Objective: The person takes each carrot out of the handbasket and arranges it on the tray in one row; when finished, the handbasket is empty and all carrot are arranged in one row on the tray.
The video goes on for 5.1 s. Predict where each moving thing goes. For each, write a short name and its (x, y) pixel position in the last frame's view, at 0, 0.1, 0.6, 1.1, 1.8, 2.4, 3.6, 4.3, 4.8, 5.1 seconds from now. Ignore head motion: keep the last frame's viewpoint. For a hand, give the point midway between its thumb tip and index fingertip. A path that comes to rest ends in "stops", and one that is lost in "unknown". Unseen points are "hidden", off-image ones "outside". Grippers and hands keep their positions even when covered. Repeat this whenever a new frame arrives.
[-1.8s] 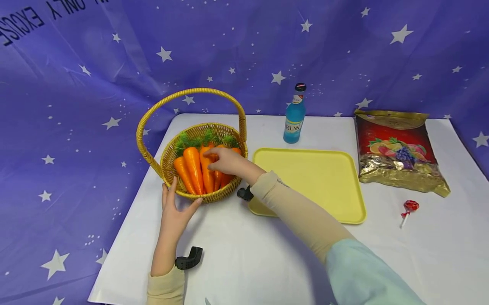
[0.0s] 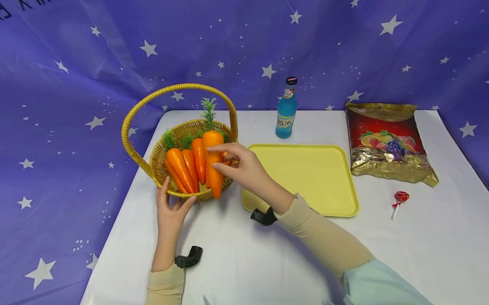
orange carrot with green top: (215, 162) (224, 166) (256, 176) (248, 178) (246, 182) (244, 171) stops
orange carrot with green top: (180, 169) (180, 169) (180, 169) (180, 169) (180, 169) (180, 169) (177, 161) (215, 166) (269, 174) (271, 180)
right hand: (210, 158) (220, 162) (253, 168) (244, 170) (243, 166) (178, 164) (168, 165) (208, 177) (263, 174) (265, 180)

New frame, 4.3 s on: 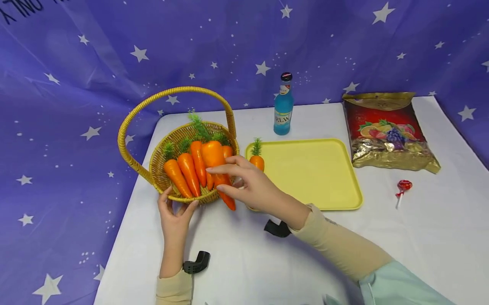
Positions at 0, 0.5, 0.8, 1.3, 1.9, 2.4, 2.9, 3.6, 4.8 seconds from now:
orange carrot with green top: (218, 171) (272, 174) (273, 180) (265, 182) stops
right hand: (211, 180) (265, 174) (268, 179) (260, 182) (259, 182) (206, 159) (167, 176) (163, 178) (168, 180)

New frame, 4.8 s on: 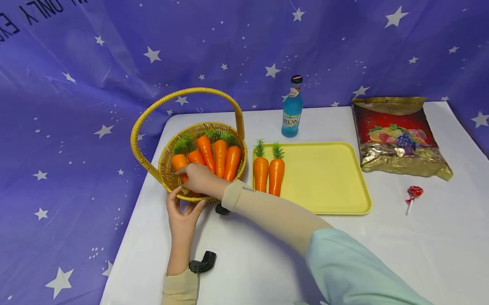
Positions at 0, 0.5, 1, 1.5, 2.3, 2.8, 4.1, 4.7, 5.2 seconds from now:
orange carrot with green top: (183, 172) (195, 158) (243, 181) (293, 181) (292, 182) (291, 181) (296, 180) stops
orange carrot with green top: (196, 159) (196, 159) (196, 159) (196, 159) (196, 159) (196, 159) (196, 159) (198, 171) (186, 173)
right hand: (177, 179) (194, 169) (239, 195) (287, 188) (284, 186) (282, 187) (200, 167) (189, 175) (178, 180)

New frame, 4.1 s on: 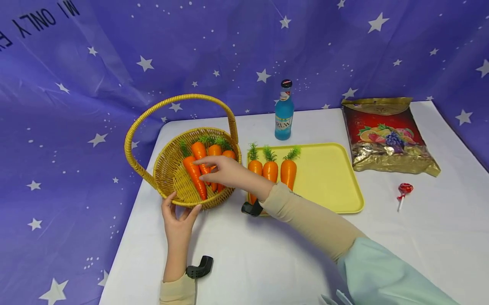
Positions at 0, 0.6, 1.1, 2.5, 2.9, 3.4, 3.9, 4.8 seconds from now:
orange carrot with green top: (194, 175) (192, 175) (180, 178) (179, 172) (196, 153) (243, 160) (298, 176) (301, 181)
right hand: (194, 171) (184, 179) (173, 185) (174, 178) (191, 162) (241, 170) (295, 185) (295, 189)

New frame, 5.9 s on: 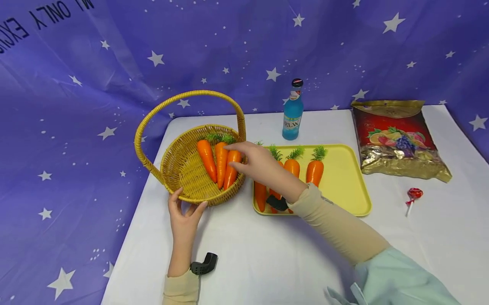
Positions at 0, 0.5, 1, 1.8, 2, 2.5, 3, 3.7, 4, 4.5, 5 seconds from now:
orange carrot with short stem: (207, 158) (207, 158) (207, 156) (203, 157) (203, 156) (202, 156) (203, 152) (223, 144) (251, 151) (318, 171) (332, 181)
right hand: (225, 156) (202, 157) (199, 158) (194, 171) (196, 168) (196, 165) (196, 160) (217, 154) (246, 162) (311, 180) (324, 187)

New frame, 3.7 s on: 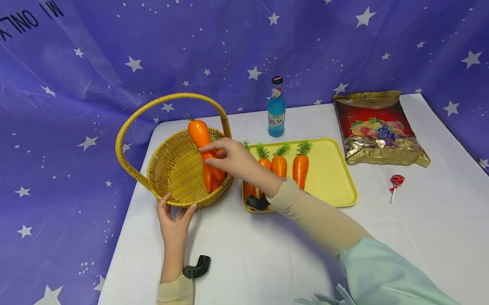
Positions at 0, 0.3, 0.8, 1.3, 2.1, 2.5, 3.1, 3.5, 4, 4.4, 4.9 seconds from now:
orange carrot with short stem: (204, 145) (232, 150) (300, 165) (316, 174) stops
orange carrot with green top: (208, 175) (208, 175) (208, 175) (208, 175) (208, 175) (208, 175) (208, 175) (208, 175) (208, 175) (206, 165) (206, 165)
right hand: (201, 156) (230, 162) (297, 175) (311, 181) (305, 185) (312, 178) (252, 162) (210, 164) (194, 168) stops

